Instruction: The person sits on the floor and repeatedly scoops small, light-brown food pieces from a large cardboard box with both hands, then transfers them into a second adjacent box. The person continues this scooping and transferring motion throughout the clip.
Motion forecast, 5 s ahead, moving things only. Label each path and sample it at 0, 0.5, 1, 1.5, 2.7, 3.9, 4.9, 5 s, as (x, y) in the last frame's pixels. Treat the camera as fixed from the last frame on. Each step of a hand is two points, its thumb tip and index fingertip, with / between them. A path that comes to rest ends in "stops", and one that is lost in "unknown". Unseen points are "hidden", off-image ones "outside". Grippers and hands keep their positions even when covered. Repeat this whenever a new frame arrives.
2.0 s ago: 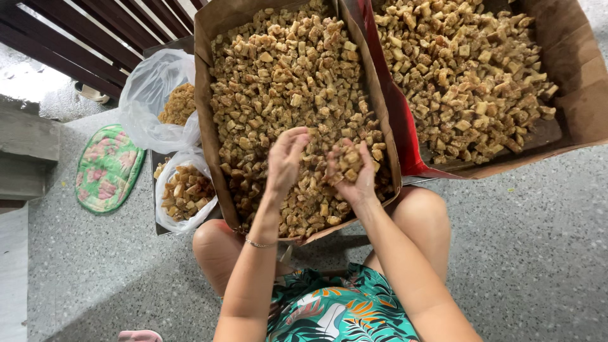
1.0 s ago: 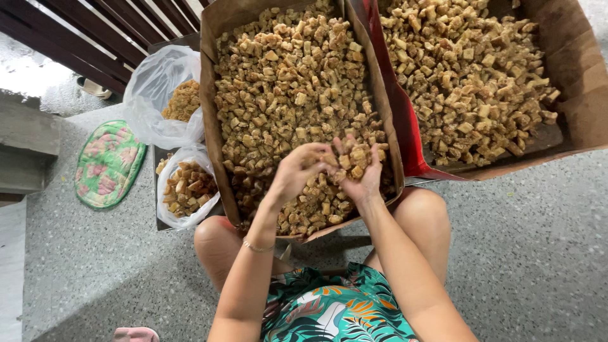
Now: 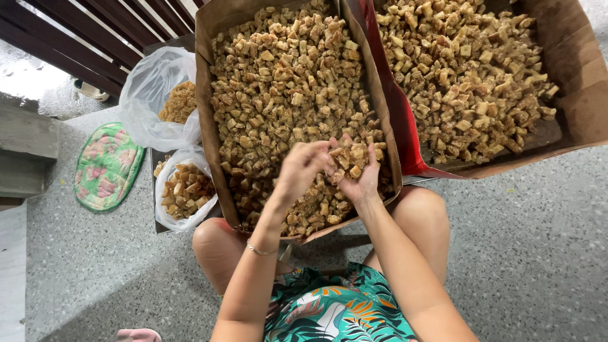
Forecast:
handful of light-brown food pieces: (350, 160) (356, 159) (505, 88) hidden hidden hidden hidden hidden
handful of light-brown food pieces: hidden hidden hidden hidden (338, 161) (331, 172) (490, 94) (484, 93)
left hand: (328, 157)/(332, 144) (300, 169)/(300, 150) (357, 195)/(352, 162) (313, 178)/(309, 159) (347, 190)/(347, 180) (320, 142)/(328, 136) (353, 176)/(341, 144) (376, 181)/(364, 134)
right hand: (374, 143)/(345, 135) (381, 137)/(357, 133) (570, 62)/(533, 73) (358, 127)/(353, 128) (360, 143)/(330, 135) (342, 149)/(323, 150) (525, 52)/(505, 62) (541, 55)/(533, 62)

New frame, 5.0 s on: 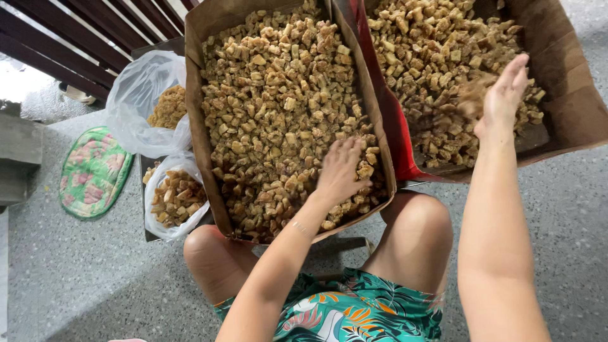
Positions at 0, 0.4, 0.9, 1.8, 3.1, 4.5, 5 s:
left hand: (370, 183)/(357, 136) (371, 178)/(373, 138) (367, 167)/(375, 145) (306, 159)/(321, 150) (272, 152)/(282, 147) (289, 165)/(290, 157) (302, 167)/(302, 162)
right hand: (526, 58)/(519, 64) (459, 102)/(464, 97) (391, 126)/(391, 121) (343, 146)/(319, 150) (326, 153)/(300, 163) (323, 164)/(315, 156) (319, 167)/(309, 163)

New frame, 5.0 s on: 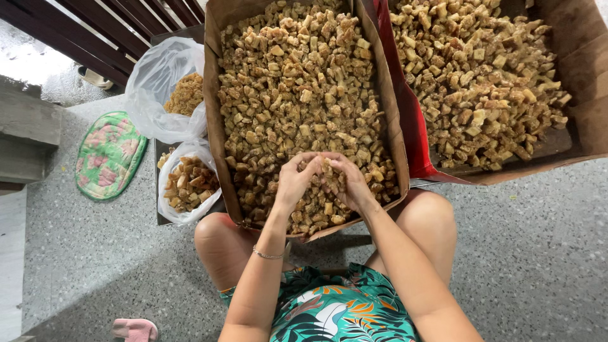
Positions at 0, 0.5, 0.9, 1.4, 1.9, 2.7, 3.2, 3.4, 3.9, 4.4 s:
left hand: (317, 159)/(316, 155) (312, 156)/(319, 160) (325, 156)/(331, 159) (314, 155)/(316, 152) (303, 152)/(318, 150) (330, 168)/(324, 155) (322, 168)/(327, 155) (329, 173)/(331, 157) (313, 155)/(312, 154) (301, 150)/(319, 160)
right hand: (334, 161)/(323, 156) (334, 160)/(324, 156) (353, 146)/(330, 148) (337, 157)/(323, 157) (343, 156)/(328, 157) (335, 158)/(329, 152) (341, 154)/(326, 161) (335, 158)/(329, 158) (340, 155)/(332, 156) (340, 155)/(326, 154)

